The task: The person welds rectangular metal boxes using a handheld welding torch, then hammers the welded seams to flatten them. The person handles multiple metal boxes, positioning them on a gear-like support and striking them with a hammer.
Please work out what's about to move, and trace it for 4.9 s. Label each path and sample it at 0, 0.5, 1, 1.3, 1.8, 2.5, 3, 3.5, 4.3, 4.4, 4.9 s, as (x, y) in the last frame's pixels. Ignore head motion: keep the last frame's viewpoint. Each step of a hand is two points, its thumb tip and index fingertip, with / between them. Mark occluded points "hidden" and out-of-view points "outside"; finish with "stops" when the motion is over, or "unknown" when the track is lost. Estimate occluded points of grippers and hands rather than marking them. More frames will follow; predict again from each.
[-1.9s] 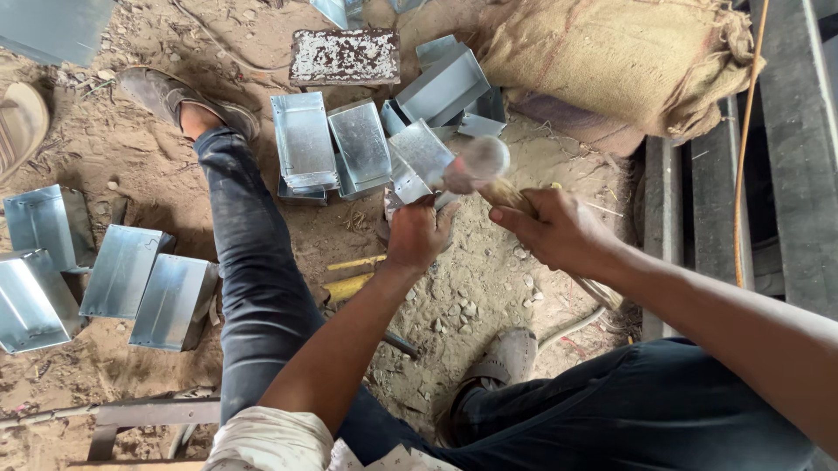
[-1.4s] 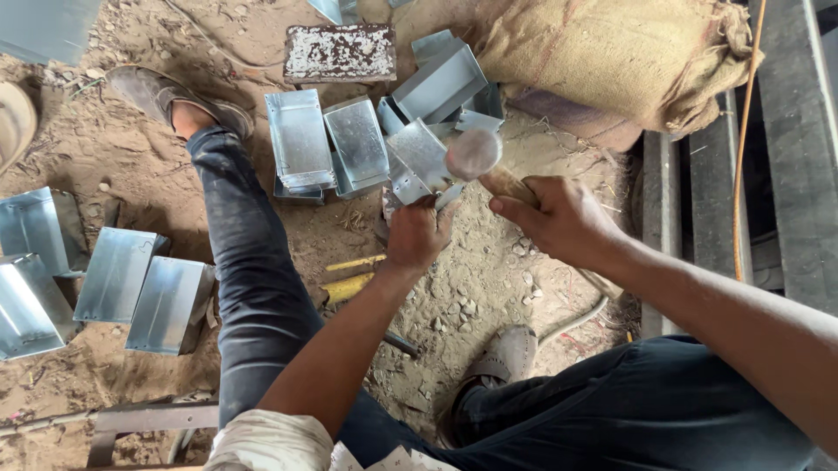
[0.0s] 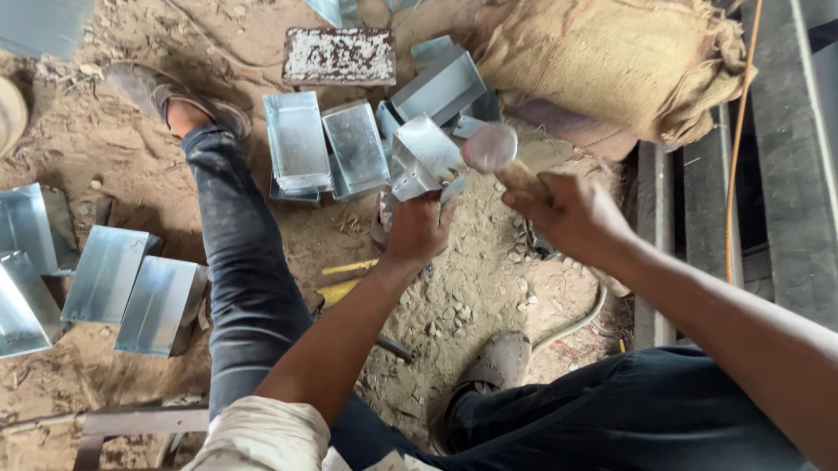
wooden-handled hammer: (519, 178) (500, 192) (501, 201) (500, 198) (555, 133) (475, 169) (486, 148) (491, 175) (490, 180) (488, 181) (547, 229)
rectangular sheet-metal box: (427, 158) (422, 162) (420, 157) (421, 158) (423, 176) (386, 180) (385, 180) (381, 179) (384, 154) (406, 141) (406, 141)
left hand: (461, 210)/(451, 190) (459, 205)/(449, 193) (455, 207)/(446, 194) (456, 206)/(445, 198) (400, 151)/(405, 165) (408, 153)/(394, 180) (409, 154)/(393, 180) (411, 153)/(396, 172) (409, 203)/(411, 176) (412, 221)/(410, 182) (408, 244)/(404, 221)
right hand: (508, 203)/(538, 226) (493, 214)/(522, 228) (483, 221)/(508, 227) (496, 221)/(525, 232) (543, 141)/(554, 176) (468, 172)/(488, 198) (484, 155)/(495, 183) (483, 178)/(500, 209) (483, 190)/(501, 207) (484, 185)/(504, 204) (583, 227)/(577, 218)

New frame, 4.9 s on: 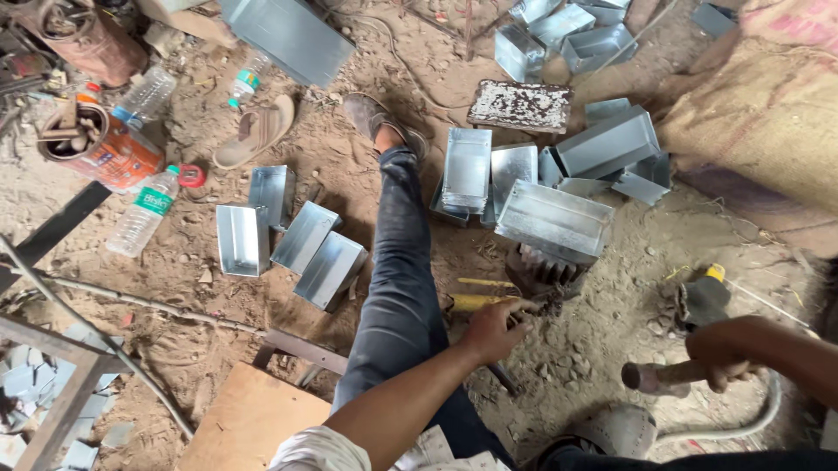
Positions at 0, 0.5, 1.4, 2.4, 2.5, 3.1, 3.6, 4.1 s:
wooden-handled hammer: (678, 374) (691, 331) (661, 341) (655, 332) (657, 330) (673, 331) (678, 336) (669, 332)
left hand: (533, 327)/(535, 307) (529, 349)/(532, 334) (513, 353)/(516, 342) (518, 355)/(518, 346) (518, 354)/(519, 345) (523, 349)/(525, 340) stops
right hand: (724, 388)/(720, 376) (731, 363)/(691, 339) (698, 370)/(700, 361) (690, 359)/(692, 348) (693, 354)/(693, 345) (715, 360)/(717, 352) (712, 364)/(710, 354) (710, 358)/(712, 348)

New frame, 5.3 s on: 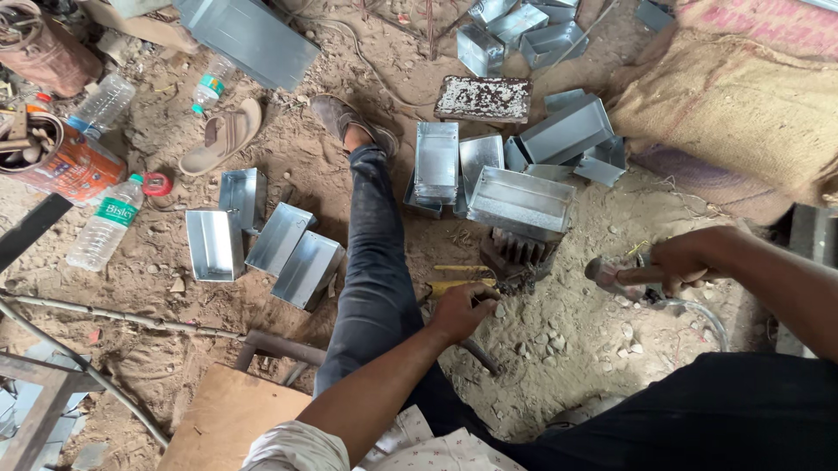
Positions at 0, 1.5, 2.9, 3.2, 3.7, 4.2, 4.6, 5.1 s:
wooden-handled hammer: (634, 276) (662, 282) (647, 290) (646, 290) (649, 290) (649, 295) (651, 297) (644, 307)
right hand: (670, 296)/(669, 286) (692, 303)/(665, 289) (682, 311)/(677, 301) (681, 311)/(674, 299) (685, 311)/(678, 298) (686, 315)/(680, 300) (684, 318)/(679, 308) (679, 333)/(669, 313)

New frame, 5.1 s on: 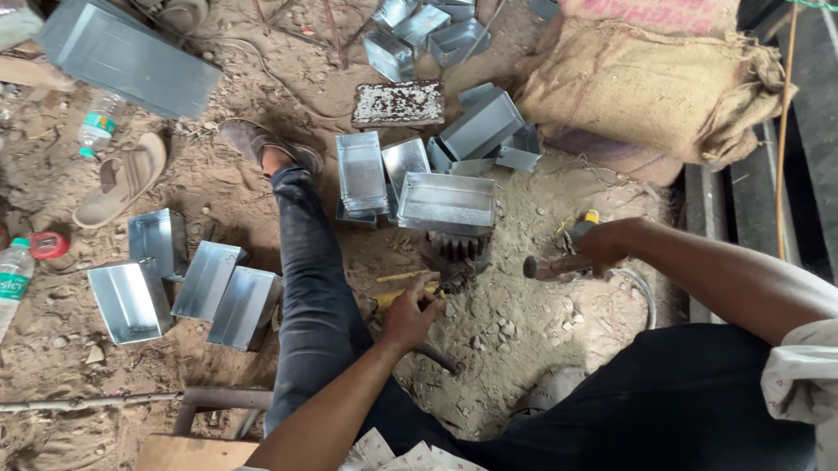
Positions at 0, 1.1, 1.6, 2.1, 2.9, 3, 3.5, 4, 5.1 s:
wooden-handled hammer: (568, 264) (563, 209) (548, 229) (550, 224) (532, 215) (523, 219) (531, 229) (560, 321) (562, 316)
rectangular sheet-metal box: (448, 203) (448, 203) (440, 203) (436, 200) (430, 203) (431, 201) (432, 203) (428, 192) (425, 191)
left hand: (444, 302)/(437, 273) (439, 253)/(442, 243) (442, 191)/(437, 185) (430, 196)/(453, 180) (437, 204)/(448, 192) (442, 204)/(451, 192) (439, 208)/(451, 196) (469, 236)/(457, 188) (463, 234)/(456, 182)
right hand: (600, 282)/(589, 265) (554, 225)/(557, 222) (547, 244)/(554, 246) (547, 241)/(556, 246) (524, 229)/(530, 232) (521, 235)/(528, 238) (532, 247)/(538, 248) (563, 321)/(564, 318) (557, 316)/(541, 302)

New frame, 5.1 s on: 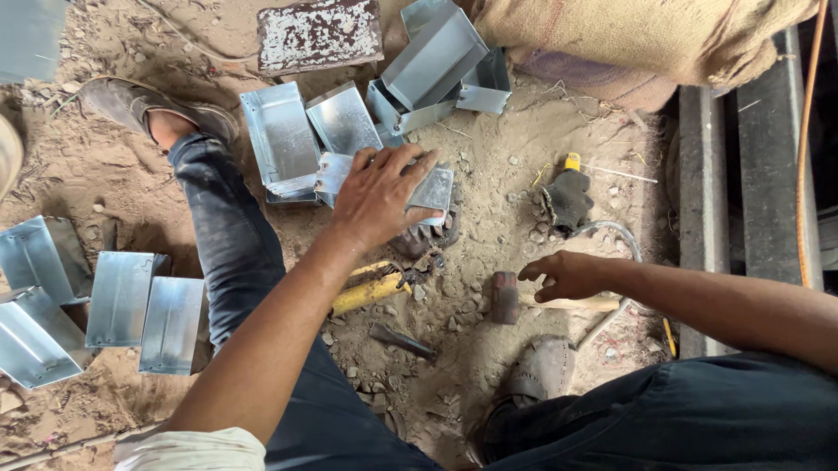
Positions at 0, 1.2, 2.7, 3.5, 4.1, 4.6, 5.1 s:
wooden-handled hammer: (540, 300) (540, 300) (533, 302) (498, 194) (484, 208) (480, 219) (470, 215)
rectangular sheet-metal box: (386, 187) (487, 281) (435, 152) (432, 147) (428, 140) (428, 143) (444, 131)
left hand: (438, 224)/(432, 150) (464, 236)/(460, 240) (399, 152)/(394, 129) (397, 152)/(394, 130) (392, 145)/(388, 123) (400, 141)/(391, 121) (407, 149)/(395, 109)
right hand: (538, 299)/(521, 276) (486, 259)/(491, 240) (542, 303)/(527, 293) (498, 210)/(514, 233) (489, 218)/(507, 240) (485, 223)/(504, 241) (480, 227)/(498, 238)

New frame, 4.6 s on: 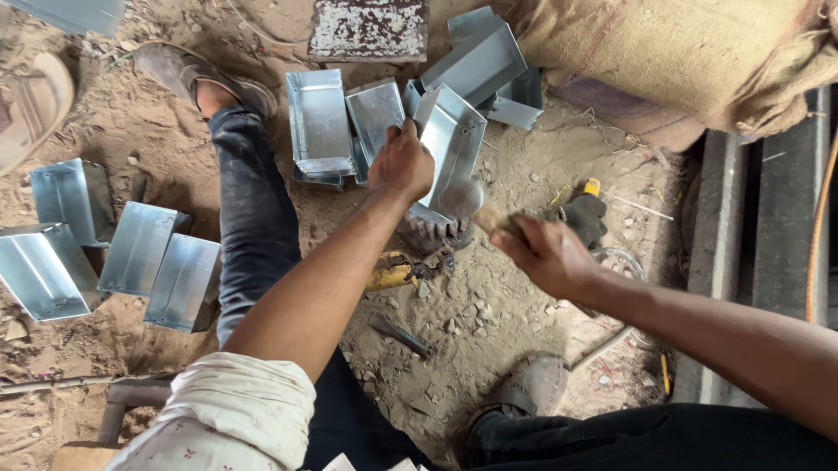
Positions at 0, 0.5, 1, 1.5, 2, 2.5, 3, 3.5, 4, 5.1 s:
wooden-handled hammer: (495, 224) (484, 219) (516, 213) (566, 260) (593, 315) (558, 286) (558, 286) (568, 310) (568, 310) (557, 296)
rectangular sheet-metal box: (446, 150) (463, 139) (445, 152) (431, 156) (450, 162) (450, 167) (453, 173) (454, 168) (474, 195) (407, 194)
left hand: (419, 147)/(411, 127) (426, 154)/(417, 115) (415, 152)/(404, 123) (405, 181)/(406, 166) (423, 188)/(435, 186) (428, 193)/(438, 202) (432, 196)/(441, 205) (431, 195)/(443, 198) (454, 232)/(470, 241) (415, 174)/(432, 158)
right hand: (499, 228)/(516, 249) (494, 232)/(511, 245) (514, 224)/(535, 240) (569, 275)/(580, 274) (599, 319)/(599, 304) (588, 299)/(582, 285) (585, 305)/(575, 272) (523, 261)/(517, 197) (500, 213)/(506, 211) (575, 312)/(568, 275)

